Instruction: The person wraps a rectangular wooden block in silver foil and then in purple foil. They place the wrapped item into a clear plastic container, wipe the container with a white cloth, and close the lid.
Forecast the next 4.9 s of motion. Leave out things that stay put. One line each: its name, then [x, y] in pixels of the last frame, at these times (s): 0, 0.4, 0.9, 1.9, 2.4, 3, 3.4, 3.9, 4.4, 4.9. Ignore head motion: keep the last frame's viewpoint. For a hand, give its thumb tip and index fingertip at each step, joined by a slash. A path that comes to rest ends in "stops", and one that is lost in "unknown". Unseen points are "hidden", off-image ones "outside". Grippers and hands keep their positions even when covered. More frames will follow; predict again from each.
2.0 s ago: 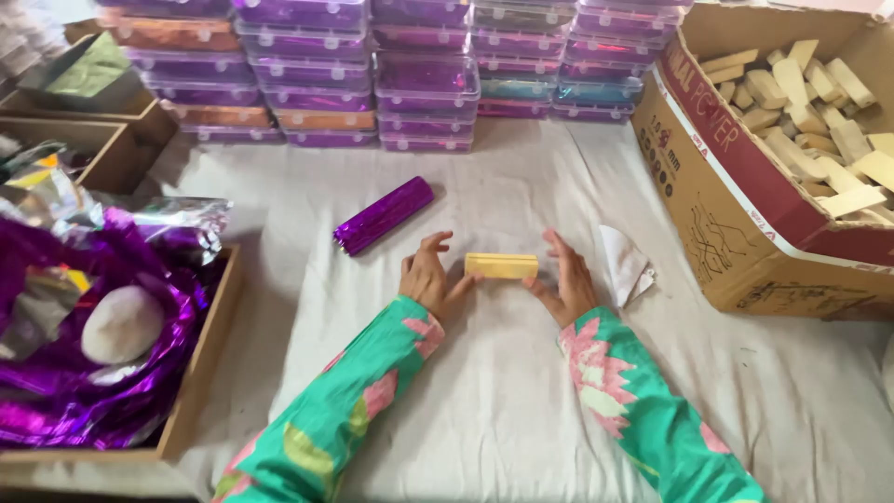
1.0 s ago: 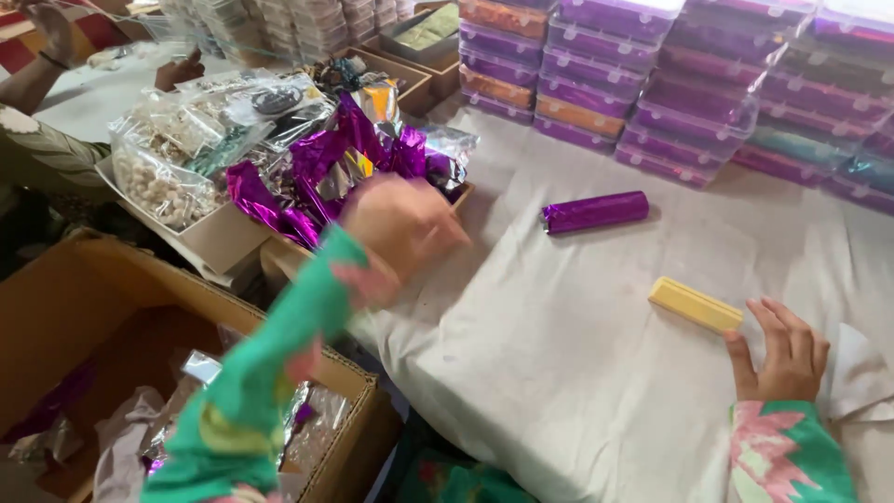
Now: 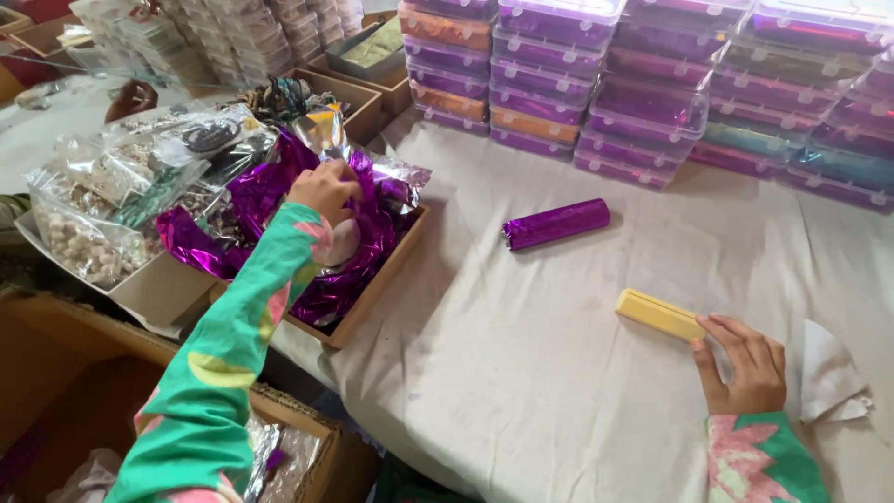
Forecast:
purple and silver foil sheet: hidden [357, 225] [377, 202] [412, 139] [656, 189] [675, 237] [689, 225] [684, 210] [679, 243] [684, 269]
round pale stone: [338, 239] [338, 239] [338, 239] [298, 202] [322, 220] [344, 237] stops
left hand: [352, 203]/[357, 194] [337, 160]/[336, 161] [322, 233]/[319, 213] [333, 232]/[299, 172] [407, 228]/[397, 171] [684, 226]/[691, 173] [660, 193]/[633, 115] [662, 206]/[668, 192] [712, 206]/[682, 203] [707, 221]/[691, 224]
right hand: [697, 337]/[704, 320] [692, 337]/[698, 322] [690, 342]/[698, 322] [441, 222]/[449, 182] [737, 225]/[746, 197] [773, 247]/[763, 230] [735, 253]/[737, 230] [805, 232]/[765, 231] [748, 253]/[742, 224] [739, 252]/[741, 234]

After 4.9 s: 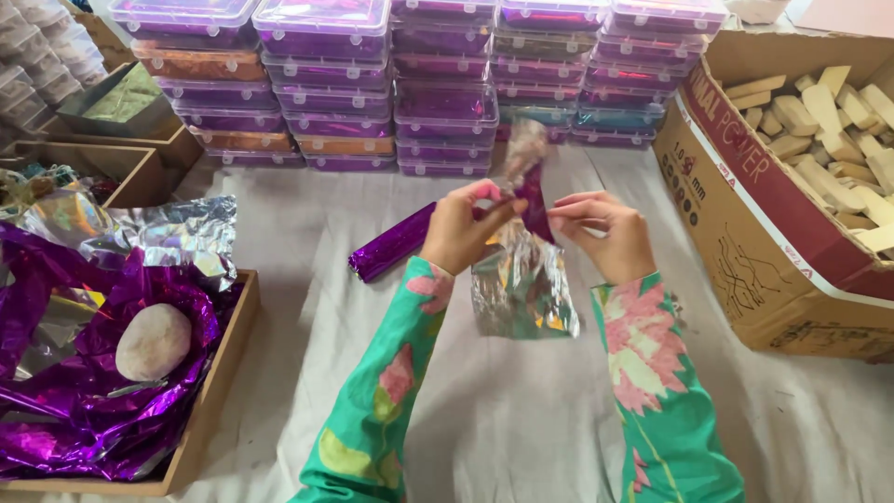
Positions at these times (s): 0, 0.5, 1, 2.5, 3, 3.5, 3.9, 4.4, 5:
purple and silver foil sheet: [522, 251] [528, 246] [529, 256] [537, 206] [529, 226] [525, 220] [556, 181] [437, 172] [430, 180]
left hand: [522, 210]/[511, 215] [517, 200]/[509, 204] [515, 205]/[501, 206] [483, 188]/[469, 182] [492, 199]/[489, 158] [501, 234]/[483, 149] [546, 275]/[550, 224] [477, 208]/[472, 197] [482, 216]/[475, 203]
right hand: [555, 227]/[552, 211] [532, 242]/[540, 203] [537, 234]/[539, 215] [600, 198]/[608, 178] [587, 201]/[606, 202] [571, 228]/[589, 177] [609, 202]/[626, 172] [541, 265]/[541, 225] [524, 319]/[514, 283]

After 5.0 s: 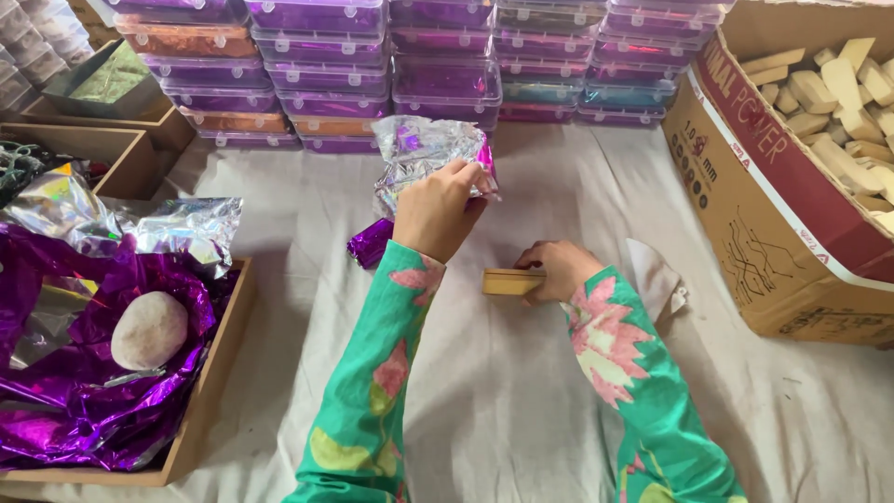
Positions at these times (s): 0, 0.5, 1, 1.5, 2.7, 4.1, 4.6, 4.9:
small stack of wooden blocks: [517, 282] [592, 235] [554, 251] [519, 252] [526, 287] stops
purple and silver foil sheet: [433, 161] [477, 183] [525, 266] [505, 246] [514, 252] stops
left hand: [487, 199]/[480, 186] [501, 236]/[503, 233] [548, 332]/[534, 310] [550, 355]/[532, 300] [506, 289]/[498, 270] [518, 330]/[527, 309] [490, 277]/[491, 246] [506, 305]/[497, 256]
right hand: [529, 305]/[519, 268] [590, 263]/[590, 222] [538, 276]/[534, 238] [526, 278]/[528, 238] [524, 305]/[528, 273] [533, 295]/[535, 271] [542, 290]/[540, 268] [540, 297]/[540, 268]

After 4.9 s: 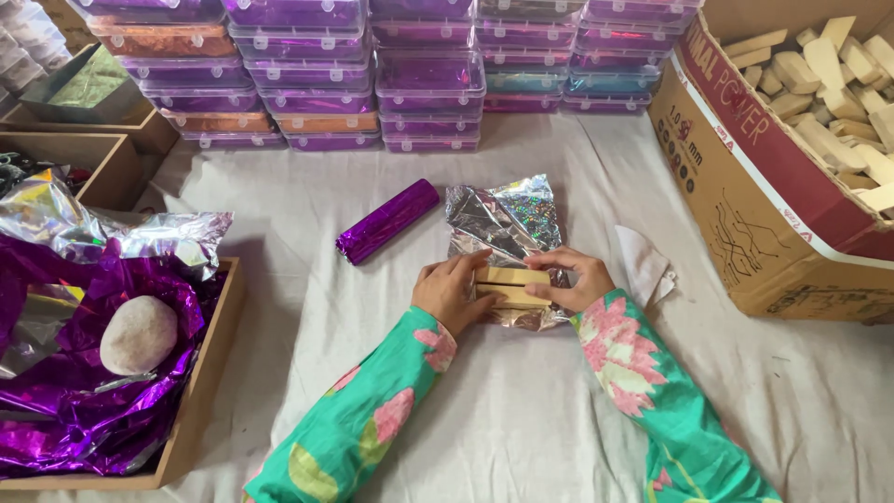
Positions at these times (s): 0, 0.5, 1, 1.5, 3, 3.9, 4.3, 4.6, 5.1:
left hand: [497, 300]/[486, 252] [501, 299]/[490, 259] [502, 313]/[504, 271] [500, 305]/[498, 274] [501, 305]/[504, 279] [498, 298]/[507, 271] [493, 293]/[505, 265] [496, 293]/[504, 263] [499, 293]/[491, 250]
right hand: [530, 290]/[529, 262] [527, 296]/[527, 267] [526, 293]/[526, 265] [528, 294]/[521, 263] [542, 283]/[536, 267] [576, 287]/[570, 232] [584, 284]/[574, 230] [531, 283]/[539, 254] [521, 302]/[520, 264]

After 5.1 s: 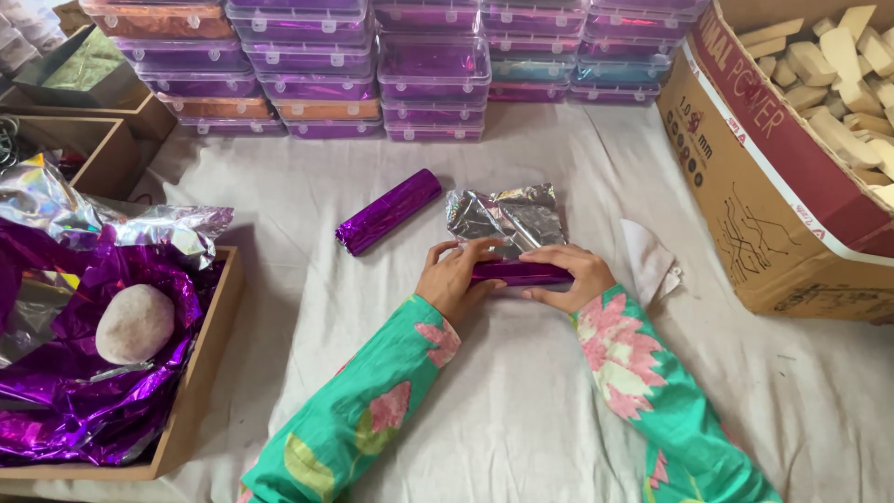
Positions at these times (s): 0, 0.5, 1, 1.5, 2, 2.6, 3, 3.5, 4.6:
purple and silver foil sheet: [510, 243] [509, 248] [510, 250] [512, 255] [513, 256] [511, 258] stops
left hand: [504, 286]/[497, 243] [505, 294]/[493, 242] [500, 297]/[500, 248] [497, 296]/[487, 255] [499, 292]/[484, 255] [496, 297]/[490, 249] [500, 291]/[485, 266] [497, 287]/[474, 246] [491, 274]/[471, 257]
right hand: [526, 296]/[526, 257] [527, 293]/[525, 255] [525, 288]/[527, 250] [526, 287]/[528, 255] [529, 284]/[529, 255] [522, 280]/[527, 254] [519, 295]/[519, 258] [523, 284]/[532, 257] [534, 274]/[542, 254]

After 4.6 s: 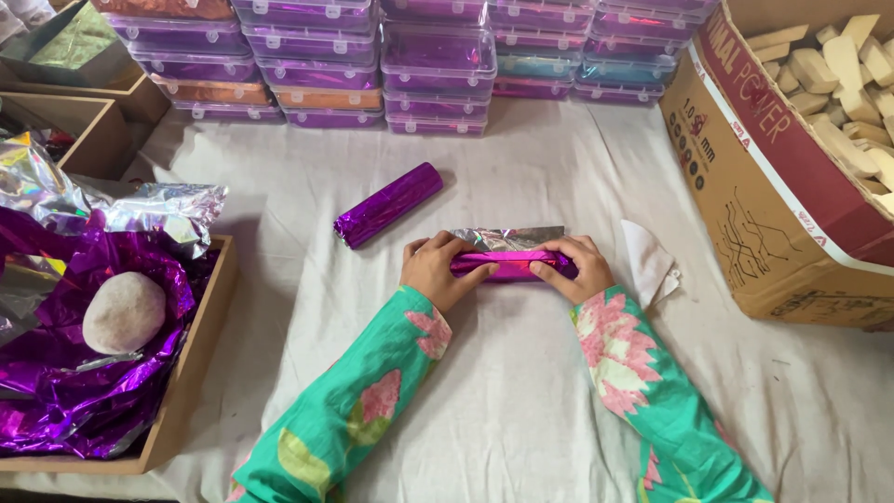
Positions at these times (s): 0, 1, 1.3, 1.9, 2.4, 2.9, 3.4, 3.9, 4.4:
purple and silver foil sheet: [511, 260] [510, 272] [511, 272] [511, 276] [513, 276] [519, 259] [520, 254] [468, 214] [474, 216]
left hand: [491, 269]/[472, 251] [493, 268]/[462, 228] [495, 273]/[480, 244] [495, 273]/[486, 252] [502, 303]/[500, 254] [498, 282]/[497, 243] [495, 281]/[495, 242] [450, 226]/[471, 238] [463, 233]/[481, 246]
right hand: [534, 270]/[543, 250] [532, 264]/[539, 226] [532, 266]/[537, 233] [531, 267]/[531, 252] [532, 267]/[534, 255] [572, 242]/[585, 213] [586, 231]/[592, 212] [505, 284]/[527, 256] [487, 305]/[496, 308]

